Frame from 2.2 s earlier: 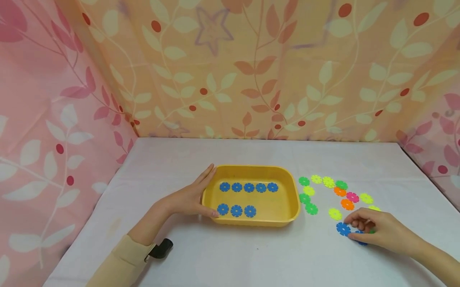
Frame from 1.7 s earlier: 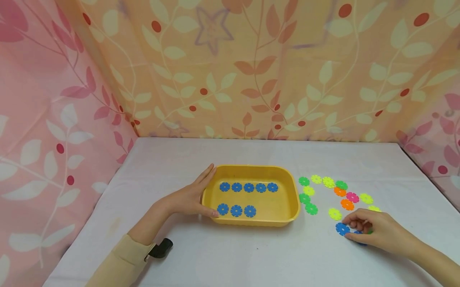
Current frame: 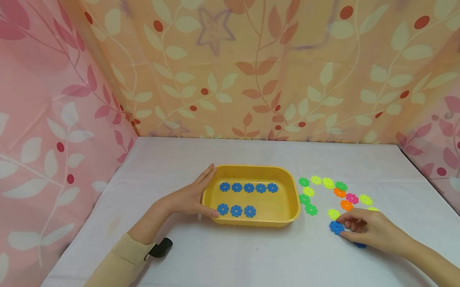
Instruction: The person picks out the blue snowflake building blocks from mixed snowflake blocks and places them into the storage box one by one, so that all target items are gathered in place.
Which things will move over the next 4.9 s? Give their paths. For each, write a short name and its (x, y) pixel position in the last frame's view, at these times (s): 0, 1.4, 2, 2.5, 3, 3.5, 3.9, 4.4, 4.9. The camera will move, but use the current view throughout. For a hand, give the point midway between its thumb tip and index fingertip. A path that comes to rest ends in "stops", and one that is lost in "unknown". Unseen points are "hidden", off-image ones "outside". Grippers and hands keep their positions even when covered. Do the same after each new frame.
blue snowflake block: (336, 227) (268, 197) (261, 211) (255, 214) (254, 214) (257, 214) (262, 213) stops
right hand: (341, 232) (271, 198) (262, 212) (260, 216) (254, 217) (259, 215) (264, 212) stops

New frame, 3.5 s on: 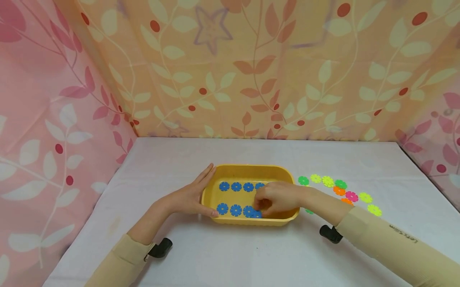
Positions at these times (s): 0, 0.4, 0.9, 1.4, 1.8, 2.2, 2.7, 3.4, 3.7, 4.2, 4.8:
blue snowflake block: (359, 239) (359, 239) (359, 239) (359, 239) (359, 239) (359, 239) (359, 239) (359, 237) (349, 230) (334, 224) (334, 225)
right hand: (259, 214) (263, 211) (265, 210) (264, 210) (267, 204) (294, 195) (336, 211) (361, 237) (352, 232) (339, 228) (339, 229)

